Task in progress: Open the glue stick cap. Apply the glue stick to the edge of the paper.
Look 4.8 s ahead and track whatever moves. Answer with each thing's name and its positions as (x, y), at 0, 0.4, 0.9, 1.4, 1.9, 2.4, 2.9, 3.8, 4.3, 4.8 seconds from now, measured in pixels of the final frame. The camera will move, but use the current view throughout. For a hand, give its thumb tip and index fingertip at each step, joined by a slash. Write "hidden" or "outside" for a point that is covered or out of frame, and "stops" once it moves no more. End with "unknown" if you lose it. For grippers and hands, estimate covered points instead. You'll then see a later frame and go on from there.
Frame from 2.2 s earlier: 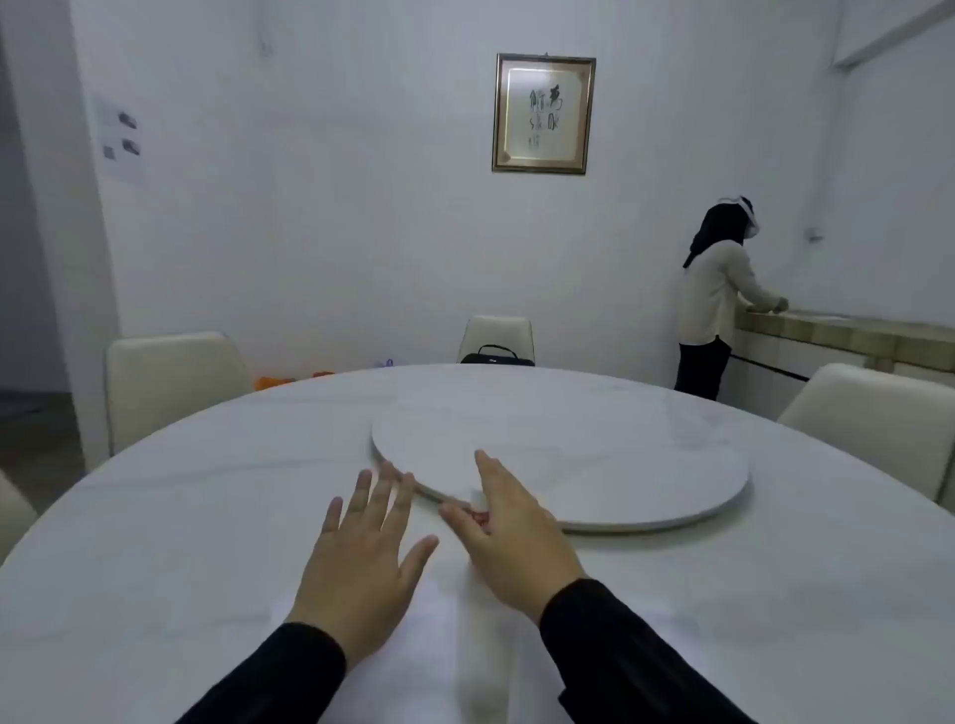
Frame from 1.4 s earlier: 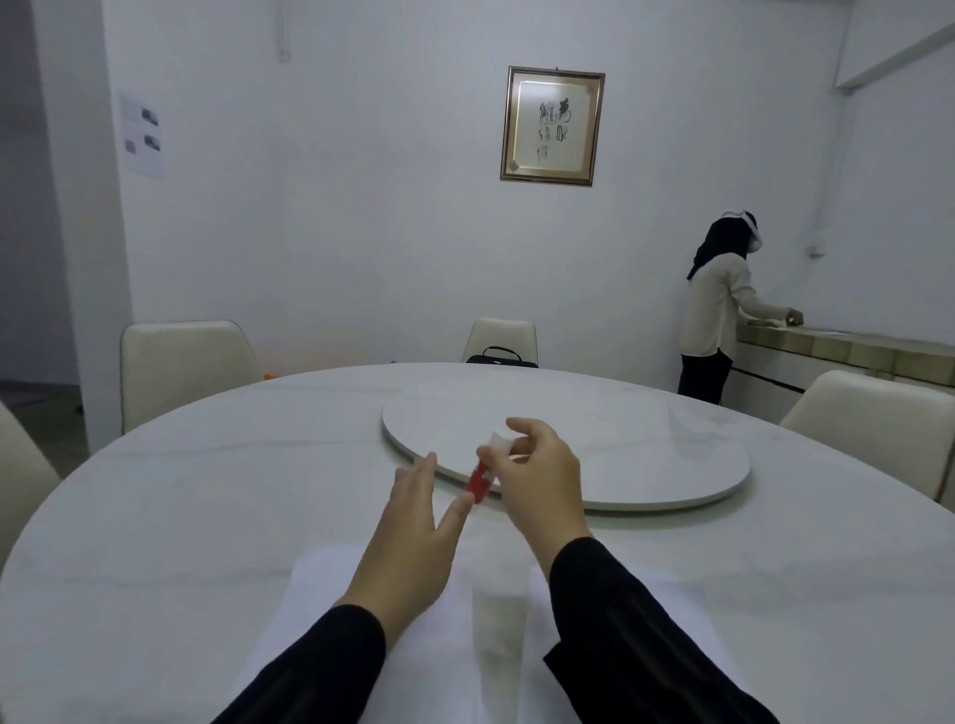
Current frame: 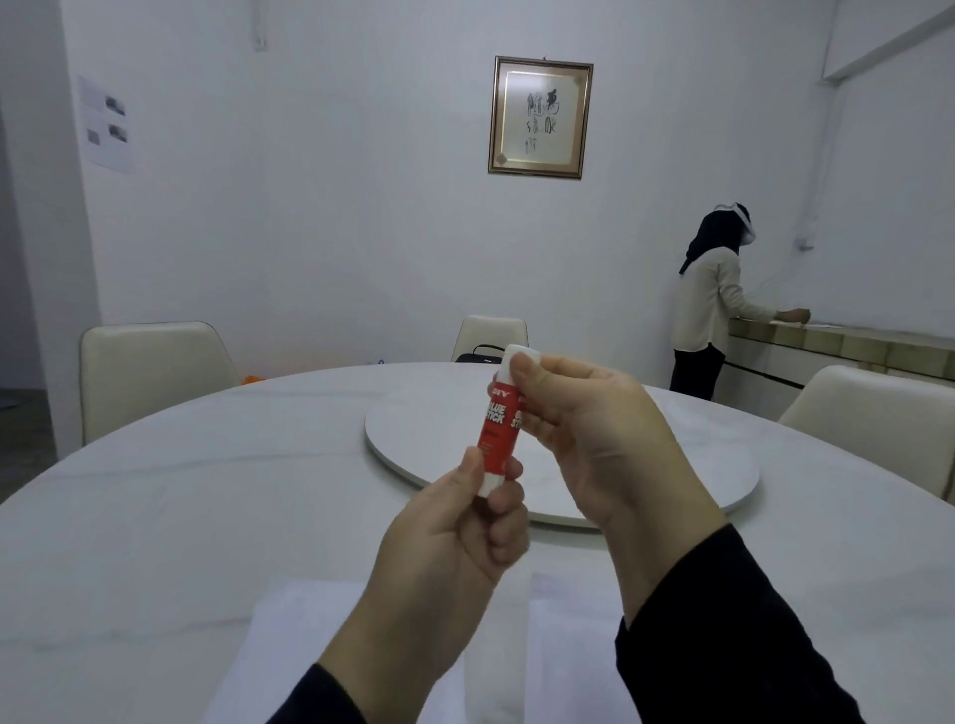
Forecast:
red and white glue stick: (500, 428) (491, 447) (508, 487) (465, 470) (471, 470) (479, 479) (529, 486) (551, 471) (550, 472) (533, 475)
small white glue cap: (518, 361) (507, 384) (609, 348) (519, 508) (503, 553) stops
left hand: (484, 444)/(530, 467) (503, 446)/(522, 488) (506, 483)/(517, 540) (464, 487)/(490, 474) (461, 476)/(487, 469) (486, 471)/(502, 469) (548, 470)/(561, 483) (578, 460)/(585, 470) (577, 460)/(589, 466) (558, 467)/(571, 470)
right hand: (509, 360)/(500, 369) (480, 375)/(483, 425) (604, 331)/(578, 358) (510, 502)/(510, 488) (504, 495)/(521, 466) (481, 531)/(499, 516) (567, 509)/(503, 580) (564, 514)/(526, 591) (543, 526)/(510, 560) (569, 525)/(502, 559)

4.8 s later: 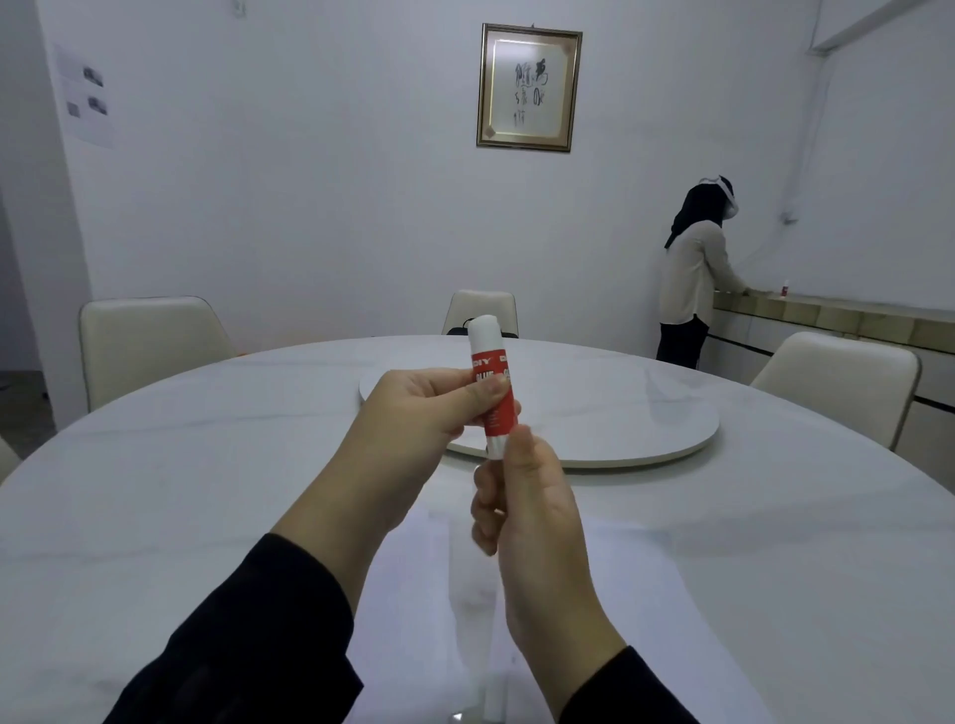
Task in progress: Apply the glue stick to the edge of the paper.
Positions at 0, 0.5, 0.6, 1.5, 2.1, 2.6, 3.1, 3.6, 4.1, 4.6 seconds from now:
red and white glue stick: (494, 388) (517, 423) (564, 432) (611, 387) (588, 468) (520, 425) (443, 484) (467, 480) (450, 491) (499, 487)
white paper sheet: (391, 620) (391, 620) (391, 620) (376, 544) (519, 562) (486, 581) (431, 594) (443, 592) (447, 590) (470, 586)
left hand: (511, 379)/(526, 389) (495, 431)/(490, 421) (419, 468)/(378, 458) (395, 466)/(411, 380) (436, 529)/(448, 480) (430, 630)/(440, 531) (431, 633)/(431, 528) (426, 634)/(425, 534) (432, 609)/(429, 537) (429, 615)/(423, 536)
right hand: (523, 428)/(474, 462) (548, 428)/(503, 444) (583, 441)/(538, 452) (653, 378)/(604, 376) (602, 442)/(590, 469) (532, 391)/(534, 408) (428, 501)/(430, 491) (449, 485)/(460, 476) (433, 497)/(442, 488) (488, 495)/(492, 485)

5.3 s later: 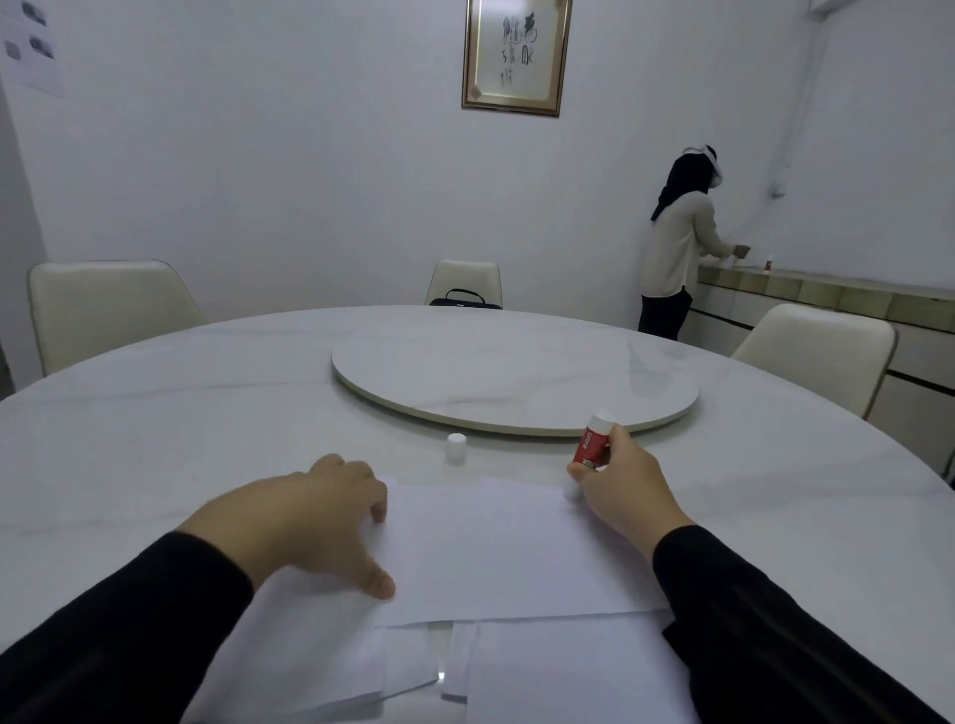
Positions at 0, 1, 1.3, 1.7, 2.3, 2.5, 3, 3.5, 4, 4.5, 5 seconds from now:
red and white glue stick: (591, 452) (582, 458) (577, 461) (574, 481) (619, 546) (654, 494) (613, 533) (578, 434) (486, 447) (485, 451) (534, 536)
white paper sheet: (500, 552) (558, 553) (548, 551) (540, 554) (541, 549) (532, 547) (482, 571) (471, 580) (451, 590) (448, 598) (445, 596)
left hand: (396, 584)/(392, 507) (550, 563)/(539, 494) (548, 563)/(534, 490) (548, 563)/(534, 490) (551, 562)/(534, 490) (542, 548)/(495, 514) (461, 537)/(451, 507) (472, 525)/(453, 497) (472, 528)/(460, 487) (477, 540)/(458, 475) (478, 543)/(459, 479)
right hand: (572, 459)/(583, 448) (563, 469)/(573, 454) (563, 473)/(568, 459) (560, 506)/(560, 488) (610, 586)/(605, 563) (640, 520)/(620, 497) (595, 547)/(574, 530) (551, 451)/(558, 428) (473, 448)/(481, 444) (474, 460)/(479, 454) (514, 548)/(523, 540)

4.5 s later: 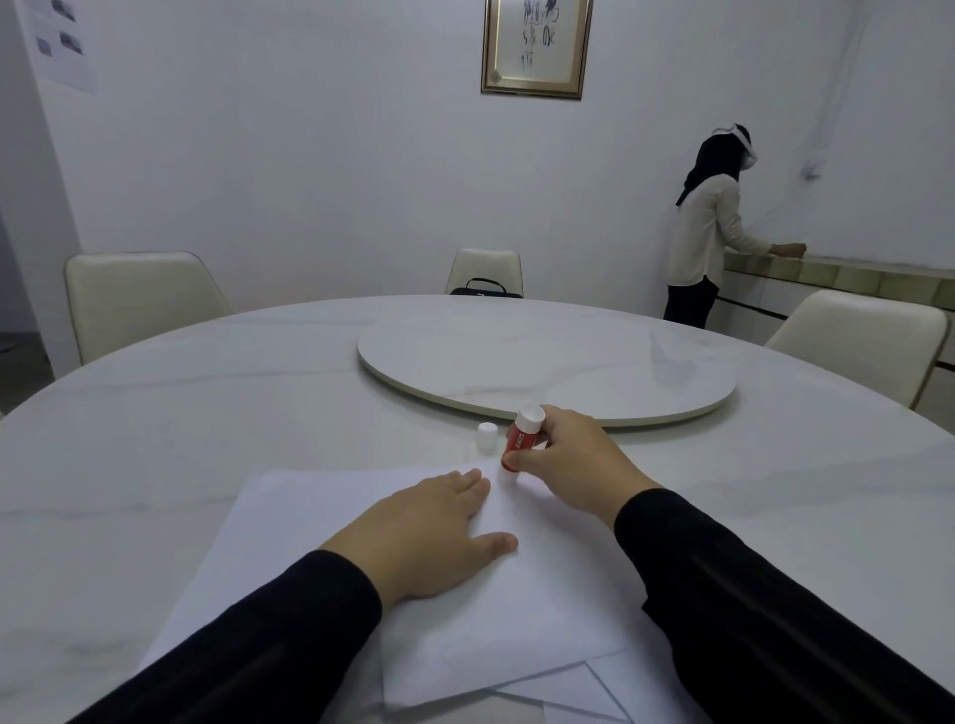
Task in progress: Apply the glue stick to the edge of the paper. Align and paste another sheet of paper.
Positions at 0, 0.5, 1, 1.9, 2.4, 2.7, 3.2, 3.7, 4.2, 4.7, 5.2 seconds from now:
red and white glue stick: (521, 442) (586, 538) (660, 570) (562, 452) (532, 465) (546, 503) (621, 574) (592, 361) (522, 412) stops
white paper sheet: (485, 590) (483, 591) (480, 575) (448, 574) (446, 574) (448, 575) (445, 573) (453, 564) (461, 566) (450, 562) (448, 562)
white paper sheet: (651, 645) (651, 645) (651, 645) (651, 645) (651, 645) (651, 645) (651, 645) (651, 645) (651, 645) (651, 580) (672, 573)
left hand: (515, 533)/(492, 465) (516, 535)/(493, 470) (483, 514)/(436, 493) (512, 562)/(507, 488) (515, 561)/(507, 487) (515, 563)/(509, 487) (515, 563)/(509, 488) (532, 564)/(543, 476) (525, 568)/(540, 499) (516, 562)/(536, 500) (518, 567)/(532, 505)
right hand: (509, 451)/(514, 444) (559, 542)/(567, 533) (628, 583)/(615, 564) (541, 451)/(554, 444) (514, 476)/(519, 459) (526, 510)/(530, 493) (588, 595)/(588, 559) (583, 370)/(588, 345) (514, 427)/(522, 408) (603, 488)/(612, 487) (679, 476)/(690, 470)

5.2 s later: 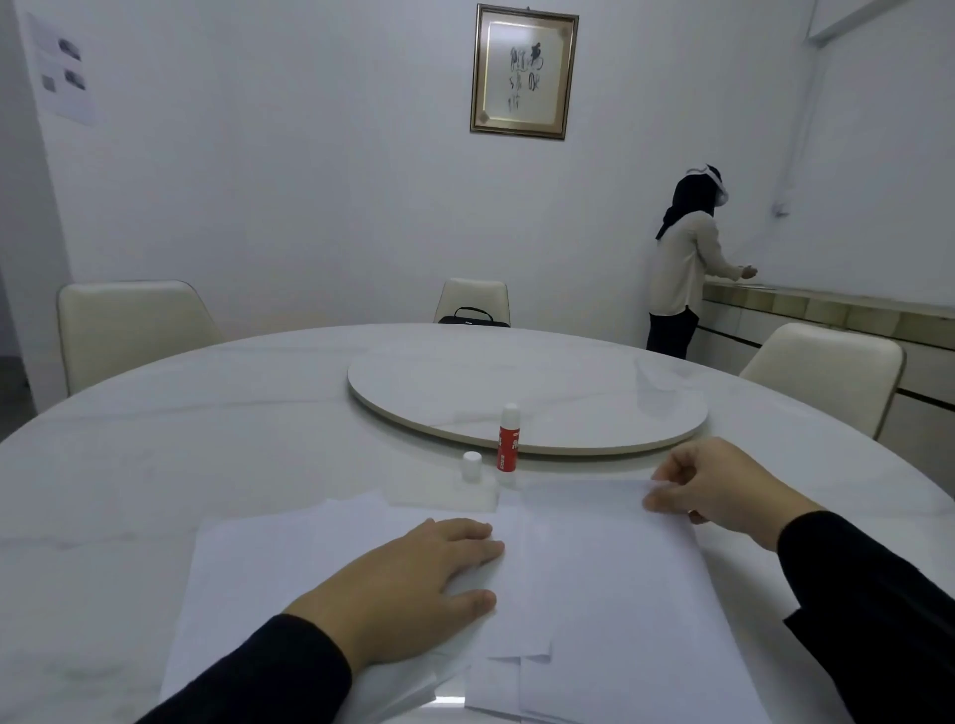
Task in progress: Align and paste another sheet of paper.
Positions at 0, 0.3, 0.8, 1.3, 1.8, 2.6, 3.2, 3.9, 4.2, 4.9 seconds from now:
white paper sheet: (430, 585) (437, 585) (470, 648) (470, 648) (470, 648) hidden hidden hidden hidden hidden
white paper sheet: (627, 590) (701, 541) (569, 394) (466, 544) (464, 553) (451, 566) (448, 571) (458, 586) (460, 585) (466, 590)
left hand: (496, 590)/(511, 531) (506, 592)/(519, 535) (461, 384)/(488, 405) (384, 490)/(377, 482) (363, 537)/(352, 526) (356, 550)/(346, 533) (354, 553)/(348, 532) (456, 527)/(467, 466) (449, 614)/(469, 512) (413, 630)/(445, 520)
right hand: (648, 502)/(658, 496) (742, 449)/(739, 454) (677, 409)/(687, 403) (563, 520)/(560, 514) (546, 529)/(557, 534) (537, 549)/(559, 554) (538, 556)/(558, 551) (456, 587)/(461, 470) (469, 621)/(478, 498) (539, 664)/(518, 517)

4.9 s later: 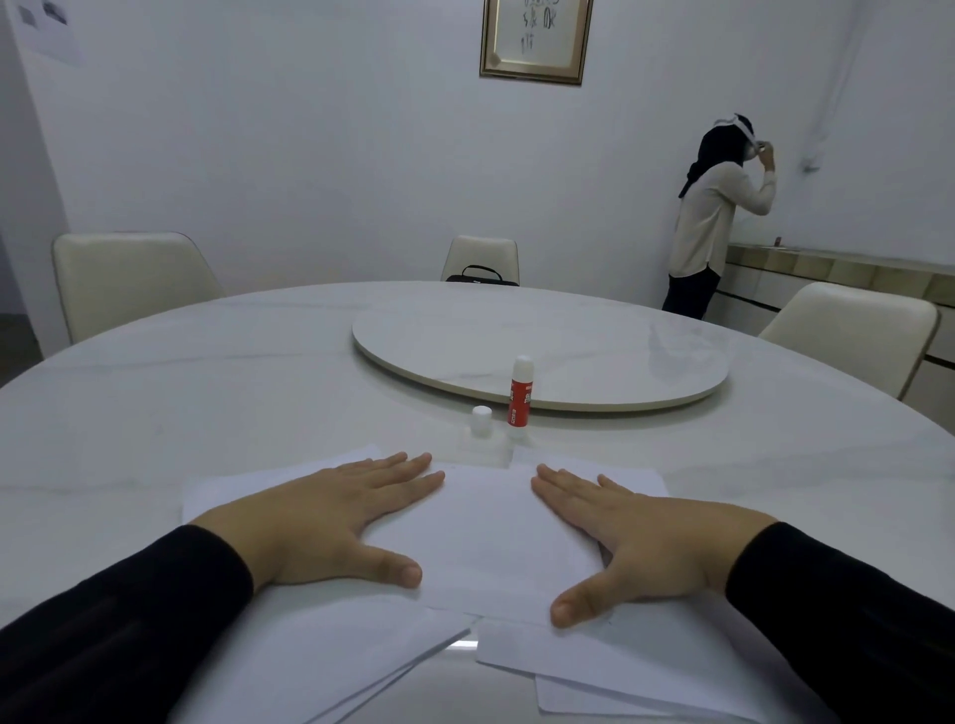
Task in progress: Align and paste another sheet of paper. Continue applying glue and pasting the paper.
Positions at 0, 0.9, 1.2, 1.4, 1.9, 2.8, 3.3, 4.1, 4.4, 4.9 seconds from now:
white paper sheet: (477, 543) (464, 541) (458, 546) (461, 548) (476, 545) (636, 355) (593, 399) (593, 384) stops
white paper sheet: (321, 634) (321, 634) (321, 634) (321, 634) (321, 634) (321, 634) (321, 634) (360, 543) (409, 506) (526, 523)
left hand: (421, 582)/(454, 473) (364, 607)/(414, 471) (366, 606)/(413, 470) (364, 607)/(414, 471) (372, 565)/(412, 455) (374, 483)/(412, 458) (406, 515)/(427, 456) (375, 447)/(373, 412) (367, 407)/(354, 386) (433, 483)/(428, 447)
right hand: (553, 619)/(531, 472) (542, 543)/(537, 469) (488, 532)/(502, 466) (490, 524)/(501, 481) (500, 456)/(517, 470) (701, 380)/(690, 380) (649, 411)/(654, 416) (506, 491)/(509, 479) (496, 470)/(509, 420) (569, 474)/(593, 436)

